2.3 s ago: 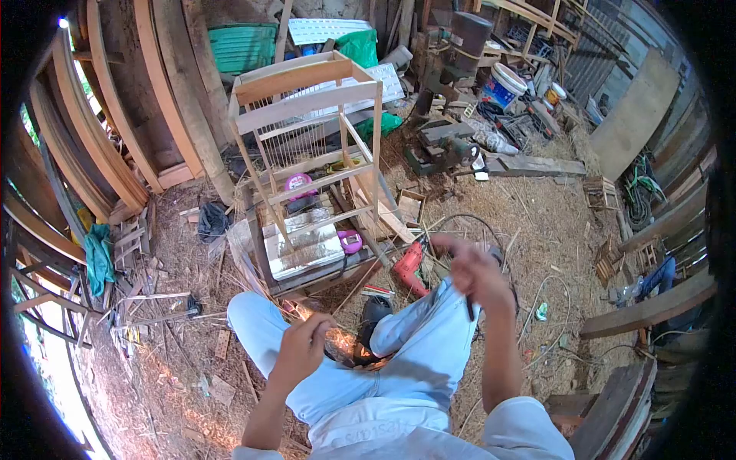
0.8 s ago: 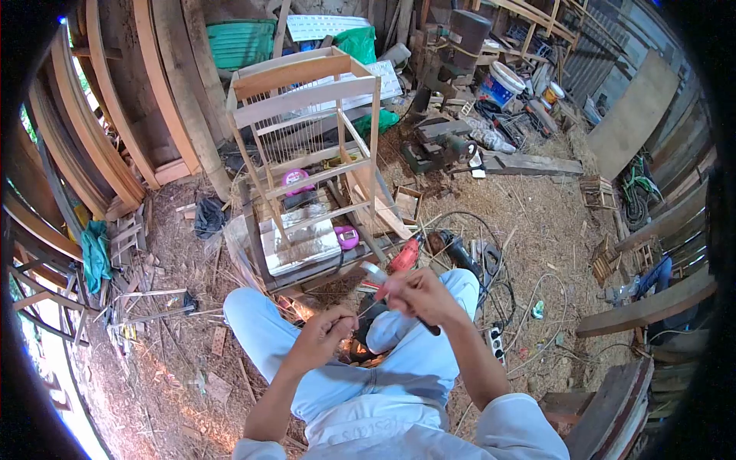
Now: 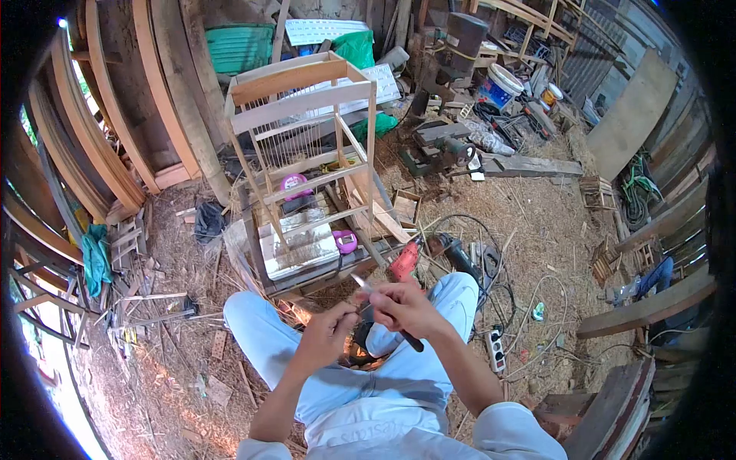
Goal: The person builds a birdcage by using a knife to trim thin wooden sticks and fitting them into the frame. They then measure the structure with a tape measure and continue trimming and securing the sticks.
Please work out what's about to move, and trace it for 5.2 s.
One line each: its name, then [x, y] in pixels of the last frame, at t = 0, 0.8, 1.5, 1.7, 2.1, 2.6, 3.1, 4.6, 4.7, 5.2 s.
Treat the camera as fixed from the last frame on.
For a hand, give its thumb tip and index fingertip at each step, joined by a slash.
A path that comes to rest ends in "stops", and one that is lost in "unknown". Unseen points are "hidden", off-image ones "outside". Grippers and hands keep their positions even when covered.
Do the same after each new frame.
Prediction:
wooden birdcage frame: [302, 161] [302, 161] [302, 161] [302, 161] [302, 161] [313, 142] [313, 144] [341, 207] [340, 206] [332, 204]
black-handled knife: [386, 313] [412, 291] [429, 257] [400, 246] [382, 267] [443, 233] [456, 203] [371, 249] [368, 251] [401, 262]
thin wooden stick: [359, 310] [366, 310] [336, 272] [319, 265] [324, 246] [423, 141] [441, 161] [378, 193] [377, 192] [356, 212]
left hand: [354, 314]/[355, 312] [331, 331]/[334, 328] [270, 307]/[272, 300] [260, 286]/[263, 282] [251, 201]/[250, 185] [255, 96]/[263, 95] [251, 192]/[236, 147] [299, 291]/[275, 269] [301, 293]/[275, 269] [290, 275]/[263, 253]
right hand: [372, 296]/[357, 294] [399, 269]/[393, 284] [408, 241]/[401, 238] [387, 249]/[380, 240] [372, 275]/[370, 268] [414, 216]/[409, 218] [426, 182]/[418, 184] [356, 255]/[358, 253] [354, 257]/[358, 253] [373, 268]/[378, 258]

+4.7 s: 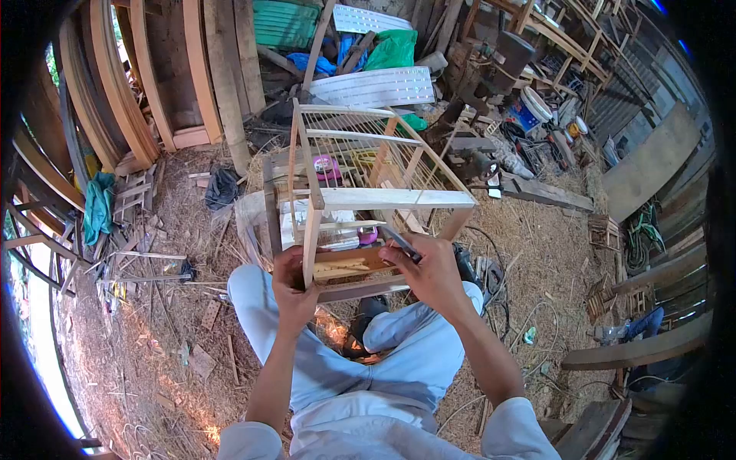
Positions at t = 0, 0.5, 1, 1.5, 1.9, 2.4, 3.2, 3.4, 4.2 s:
wooden birdcage frame: [374, 195] [366, 191] [364, 193] [361, 190] [359, 192] [363, 194] [367, 195] [367, 195] [361, 194]
black-handled knife: [404, 244] [433, 260] [395, 264] [391, 258] [386, 254] stops
thin wooden stick: [423, 187] [397, 203] [384, 205] [381, 199] [387, 203] [381, 196] [391, 194] [389, 193] [383, 192]
left hand: [324, 275]/[303, 246] [316, 255]/[292, 228] [315, 251]/[289, 230] [309, 243]/[283, 223] [310, 242]/[281, 221] [312, 246]/[285, 224] [314, 248]/[288, 223] [312, 247]/[286, 222] [310, 242]/[284, 222]
right hand: [389, 247]/[392, 244] [405, 261]/[411, 252] [378, 273]/[378, 261] [376, 263]/[377, 254] [372, 261]/[375, 253] [375, 257]/[377, 251] [374, 259]/[377, 254] [373, 257]/[374, 251] [372, 254]/[372, 249]

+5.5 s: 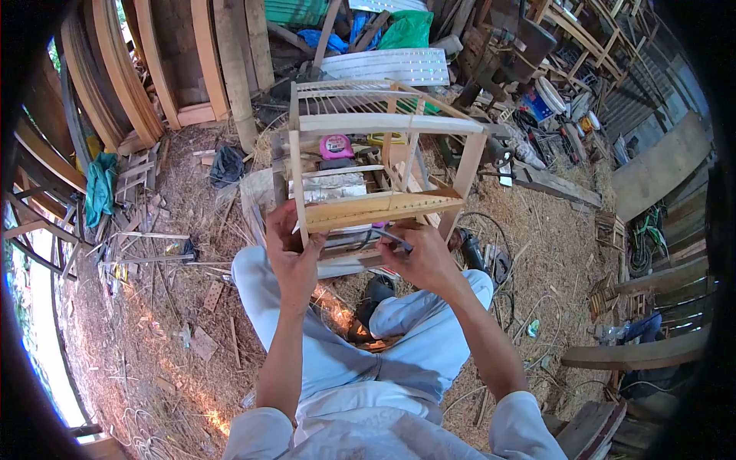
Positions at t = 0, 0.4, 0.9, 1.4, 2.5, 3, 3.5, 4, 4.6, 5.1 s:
wooden birdcage frame: [381, 172] [378, 166] [357, 102] [362, 102] [367, 166] [366, 166] [366, 168] [365, 165] [362, 117] [361, 114]
black-handled knife: [394, 239] [387, 224] [456, 156] [458, 158] [385, 226] [384, 220] [385, 221] [386, 215] [406, 161] [368, 148]
thin wooden stick: [401, 172] [386, 161] hidden hidden [376, 155] [379, 152] [379, 156] [372, 149] [361, 107] [361, 99]
left hand: [322, 224]/[294, 202] [315, 204]/[289, 184] [291, 106]/[278, 104] [342, 106]/[350, 87] [339, 210]/[366, 188] [344, 211]/[363, 187] [347, 214]/[365, 187] [344, 202]/[360, 180] [338, 122]/[350, 103] [343, 119]/[354, 99]
right hand: [384, 245]/[388, 235] [386, 234]/[390, 228] [441, 152]/[449, 133] [444, 156]/[450, 138] [379, 234]/[379, 229] [370, 230]/[373, 226] [372, 228]/[372, 226] [380, 227]/[376, 221] [399, 174]/[397, 165] [366, 164]/[377, 164]

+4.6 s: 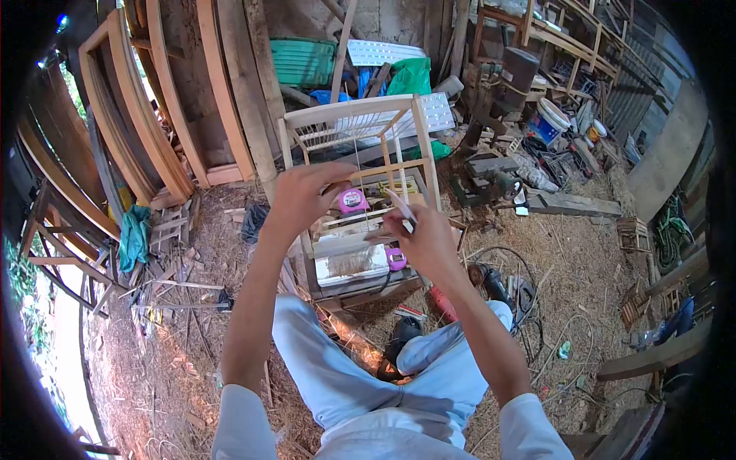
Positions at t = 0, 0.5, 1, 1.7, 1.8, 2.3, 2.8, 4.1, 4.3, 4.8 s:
black-handled knife: [403, 210] [372, 203] [371, 98] [365, 112] [363, 113] [390, 148] [386, 164] [387, 154] [388, 145] [387, 142]
left hand: [343, 185]/[350, 168] [347, 182]/[352, 165] [349, 189]/[343, 176] [345, 190]/[348, 173] [344, 189]/[346, 173] [347, 193]/[347, 175] [357, 166]/[351, 163] [344, 104]/[341, 103] [347, 105]/[344, 104] [340, 105]/[336, 103]
right hand: [398, 222]/[395, 215] [371, 216]/[381, 215] [351, 119]/[361, 116] [357, 135]/[360, 132] [355, 134]/[358, 133] [351, 120]/[354, 124] [351, 119]/[354, 125] [354, 118]/[353, 119] stops

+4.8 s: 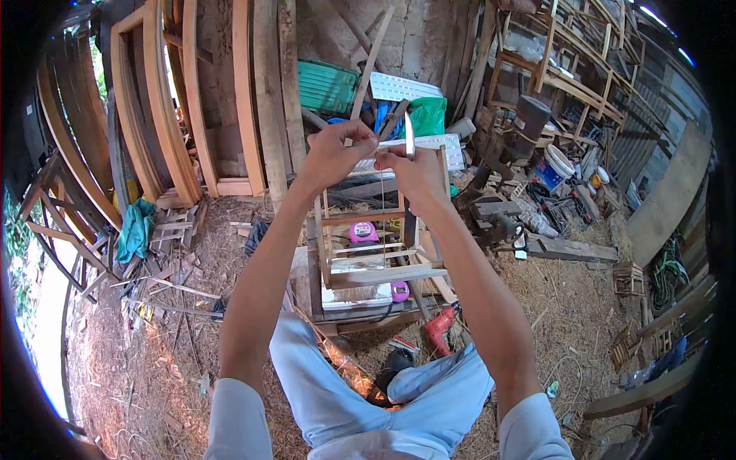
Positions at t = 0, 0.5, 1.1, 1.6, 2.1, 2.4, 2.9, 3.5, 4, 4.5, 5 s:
black-handled knife: [411, 181] [408, 189] [407, 187] [406, 192] [409, 197] [407, 196] [406, 193] [405, 194] [405, 192] [404, 193] [419, 197]
left hand: [373, 140]/[368, 138] [371, 149]/[367, 142] [371, 147]/[367, 141] [362, 164]/[359, 159] [362, 145]/[360, 142] [361, 141]/[360, 135] [360, 136]/[358, 133] [362, 139]/[359, 133] [360, 140]/[358, 136] stops
right hand: [379, 151]/[378, 153] [381, 149]/[379, 158] [380, 154]/[379, 154] [386, 150]/[387, 154] [387, 164]/[388, 161] [381, 165]/[380, 164] [381, 164]/[379, 165] [380, 164]/[378, 162] [375, 159]/[379, 162] [379, 159]/[379, 163] [389, 165]/[391, 171]

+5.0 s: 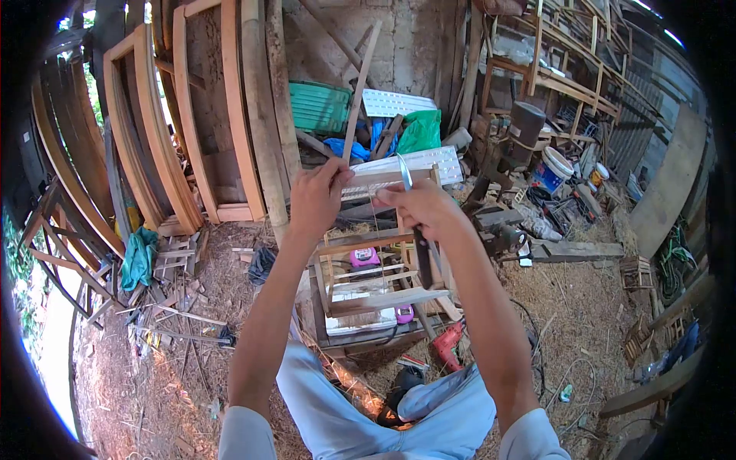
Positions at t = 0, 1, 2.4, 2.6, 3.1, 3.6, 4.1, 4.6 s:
wooden birdcage frame: [379, 239] [379, 262] [367, 191] [362, 174] [352, 233] [355, 249] [351, 194] [363, 219]
black-handled knife: [415, 223] [464, 238] [447, 257] [415, 207] [433, 230] [440, 251] [452, 228] hidden
left hand: [348, 171]/[344, 167] [308, 233]/[309, 228] [338, 160]/[337, 152] [349, 137]/[339, 121] [336, 171]/[326, 161] [283, 192]/[278, 193] [299, 192]/[279, 195] [324, 254]/[314, 242]
right hand: [382, 192]/[385, 198] [443, 235]/[441, 230] [427, 222]/[435, 229] [387, 206]/[393, 191] [432, 181]/[418, 169] [422, 207]/[417, 200] [425, 208]/[420, 201] [406, 268]/[419, 241]

